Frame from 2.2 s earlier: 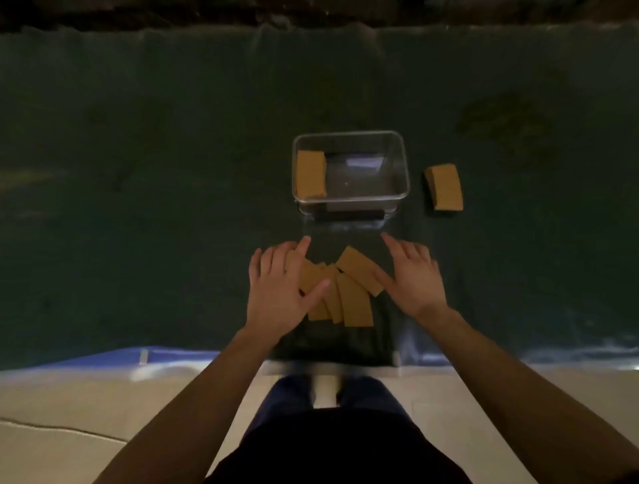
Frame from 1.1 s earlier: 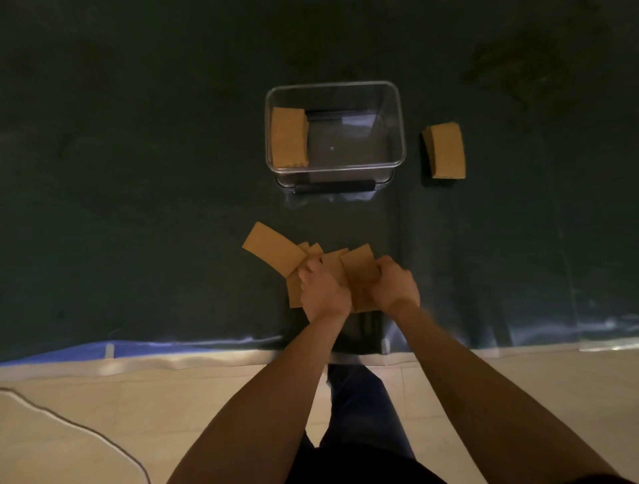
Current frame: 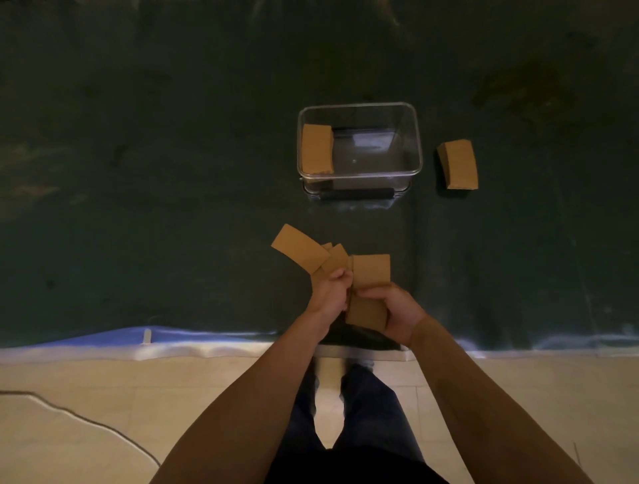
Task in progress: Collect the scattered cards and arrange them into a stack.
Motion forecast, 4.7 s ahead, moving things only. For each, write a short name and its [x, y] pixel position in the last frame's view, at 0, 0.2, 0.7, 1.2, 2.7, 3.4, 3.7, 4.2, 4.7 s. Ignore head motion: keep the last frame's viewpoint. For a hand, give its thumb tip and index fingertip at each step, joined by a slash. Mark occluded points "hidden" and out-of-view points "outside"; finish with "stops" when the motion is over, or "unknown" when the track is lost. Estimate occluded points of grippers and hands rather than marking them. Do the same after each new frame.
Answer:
stack of brown cardboard cards: [369, 297] [369, 298] [386, 305] [383, 289] [376, 276] [382, 278] [390, 285] [389, 288] [360, 275]
brown cardboard card: [300, 248] [300, 248] [306, 253] [323, 265] hidden hidden hidden hidden hidden
brown cardboard card: [324, 282] [324, 282] [324, 282] [324, 282] [324, 282] [324, 282] [325, 270] [330, 269] hidden
left hand: [348, 271]/[359, 277] [348, 274]/[359, 285] [285, 258]/[312, 232] [316, 248]/[328, 253] [372, 301]/[388, 220] [330, 262]/[291, 242] [336, 276]/[303, 260] [320, 271]/[313, 262] [352, 269]/[343, 267]
right hand: [356, 292]/[352, 280] [353, 295]/[348, 284] [370, 309]/[371, 272] [368, 276]/[373, 258] [362, 279]/[355, 251] [379, 261]/[376, 247] [387, 269]/[385, 253] [384, 270]/[383, 255] [348, 262]/[353, 251]

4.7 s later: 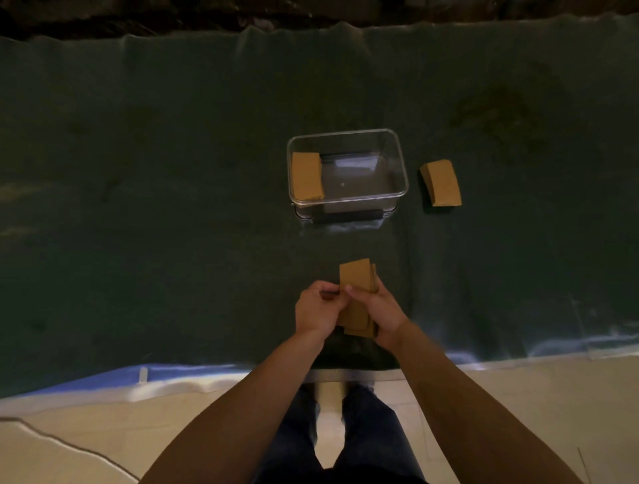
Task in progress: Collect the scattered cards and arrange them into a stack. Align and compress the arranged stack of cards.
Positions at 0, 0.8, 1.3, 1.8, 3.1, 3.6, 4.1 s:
stack of brown cardboard cards: [357, 296] [356, 297] [344, 291] [349, 277] [460, 184] [444, 180] [443, 182]
left hand: [349, 291]/[341, 289] [353, 341]/[371, 251] [341, 335]/[363, 253] [328, 265]/[328, 259] [449, 179]/[443, 180] [433, 177]/[431, 182] [433, 173]/[422, 178]
right hand: [345, 285]/[349, 273] [337, 291]/[331, 271] [327, 288]/[323, 271] [346, 270]/[345, 262] [472, 176]/[470, 175] [457, 170]/[454, 171] [455, 170]/[458, 173]

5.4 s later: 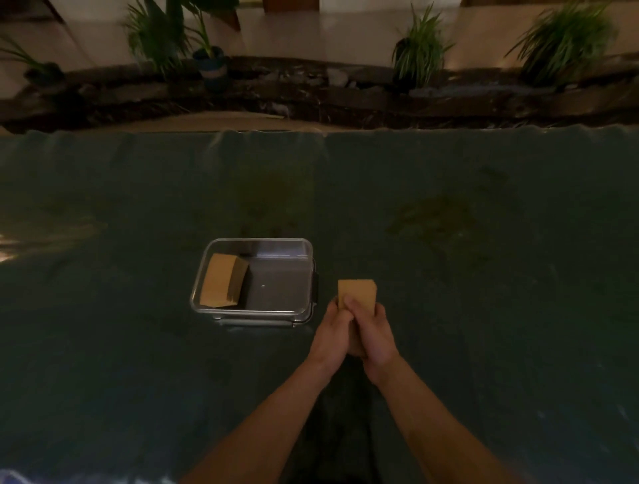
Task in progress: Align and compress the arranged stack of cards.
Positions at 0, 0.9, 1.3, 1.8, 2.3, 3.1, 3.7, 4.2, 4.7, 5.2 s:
stack of brown cardboard cards: [356, 311] [146, 389] [176, 394] [190, 396] [192, 393] [195, 396] [195, 393] [199, 392] [199, 393] [194, 395]
left hand: [352, 310]/[354, 299] [138, 365]/[143, 368] [160, 371]/[166, 374] [173, 375]/[183, 366] [179, 371]/[180, 376] [183, 409]/[176, 385] [177, 408]/[181, 379] [182, 407]/[180, 380] [182, 404]/[178, 380] [175, 409]/[170, 386]
right hand: [345, 298]/[355, 300] [136, 416]/[163, 377] [181, 413]/[189, 382] [188, 411]/[189, 385] [193, 407]/[204, 382] [193, 414]/[220, 388] [191, 410]/[218, 385] [197, 409]/[220, 385] [199, 409]/[219, 389] [187, 418]/[209, 394]

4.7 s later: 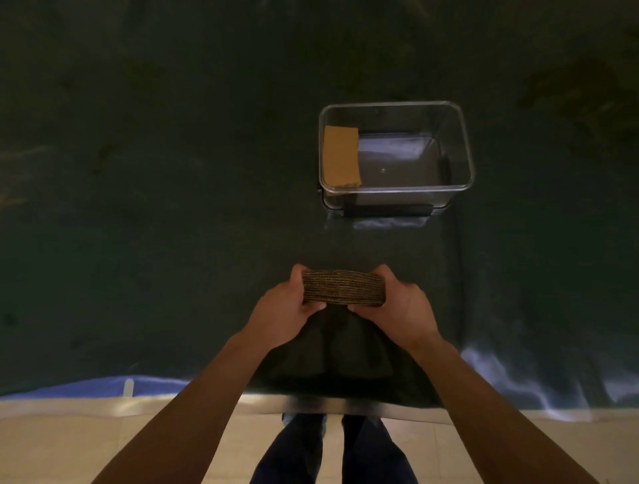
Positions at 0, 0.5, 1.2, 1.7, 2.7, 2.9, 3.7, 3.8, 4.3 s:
stack of brown cardboard cards: [343, 287] [349, 287] [345, 285] [340, 285] [351, 292] [350, 289] [324, 295] [324, 301] [337, 294]
left hand: [324, 300]/[311, 277] [330, 303]/[317, 280] [346, 297]/[341, 264] [340, 310]/[335, 269] [364, 325]/[343, 264] [365, 321]/[344, 259] [312, 276]/[315, 278] [307, 280]/[313, 286] [308, 275]/[314, 285]
right hand: [351, 303]/[370, 281] [350, 310]/[363, 286] [325, 316]/[341, 253] [322, 306]/[338, 268] [319, 300]/[335, 271] [318, 294]/[335, 270] [330, 301]/[327, 275] [334, 306]/[329, 280] [340, 313]/[352, 281]

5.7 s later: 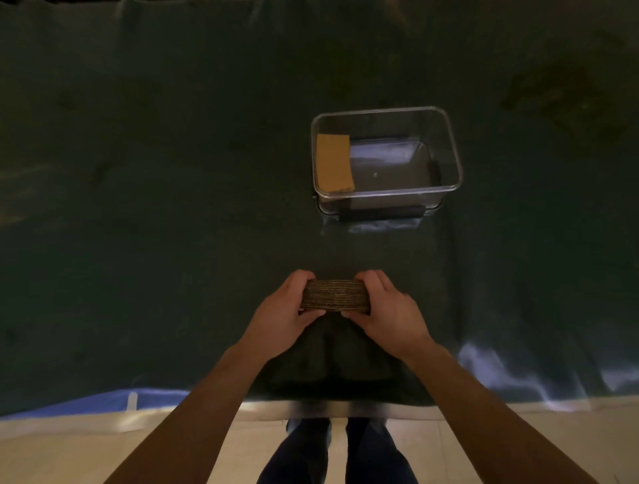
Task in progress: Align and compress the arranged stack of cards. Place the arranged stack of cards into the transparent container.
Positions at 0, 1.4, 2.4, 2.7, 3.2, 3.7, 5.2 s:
stack of brown cardboard cards: [335, 295] [401, 173] [434, 152] [431, 157] [426, 163] [427, 161] [435, 154]
left hand: [322, 311]/[316, 285] [390, 174]/[378, 179] [426, 151]/[412, 156] [422, 160]/[415, 163] [416, 165]/[403, 174] [424, 160]/[398, 163] [397, 178]/[390, 167]
right hand: [344, 313]/[355, 283] [398, 183]/[398, 187] [467, 122]/[441, 137] [451, 132]/[439, 141] [451, 135]/[437, 145] [451, 135]/[435, 150] [457, 165]/[450, 150]

